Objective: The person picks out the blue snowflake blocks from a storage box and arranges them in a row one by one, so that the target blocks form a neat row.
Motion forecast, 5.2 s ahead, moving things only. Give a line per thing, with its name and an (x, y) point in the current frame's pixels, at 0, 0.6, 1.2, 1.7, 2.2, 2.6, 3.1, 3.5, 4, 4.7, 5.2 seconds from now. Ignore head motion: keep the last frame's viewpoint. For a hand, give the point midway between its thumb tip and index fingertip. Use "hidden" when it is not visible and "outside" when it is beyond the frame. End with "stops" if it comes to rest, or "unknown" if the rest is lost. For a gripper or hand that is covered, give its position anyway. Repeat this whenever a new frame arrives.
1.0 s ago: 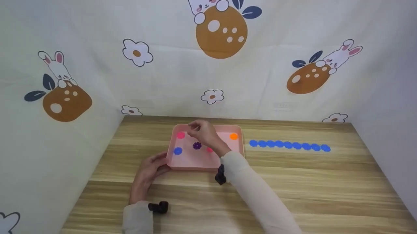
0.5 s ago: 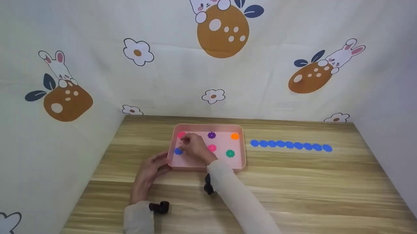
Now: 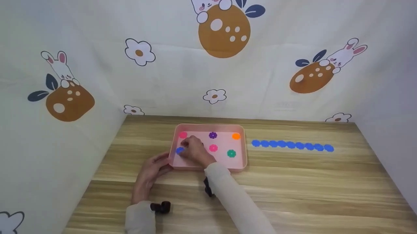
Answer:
blue snowflake block: (180, 151) (179, 152) (180, 152) (180, 151) (180, 151) (180, 152) (181, 154) (184, 152) (208, 136) (250, 128) (290, 129)
right hand: (177, 150) (178, 153) (178, 152) (177, 153) (178, 153) (178, 154) (178, 156) (181, 155) (204, 140) (248, 132) (290, 133)

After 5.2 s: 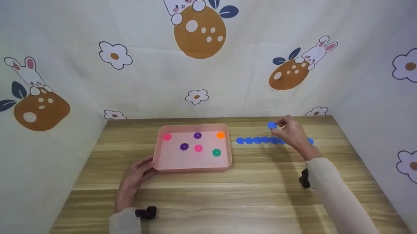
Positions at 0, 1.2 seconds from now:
blue snowflake block: (272, 125) (318, 142)
right hand: (272, 129) (317, 146)

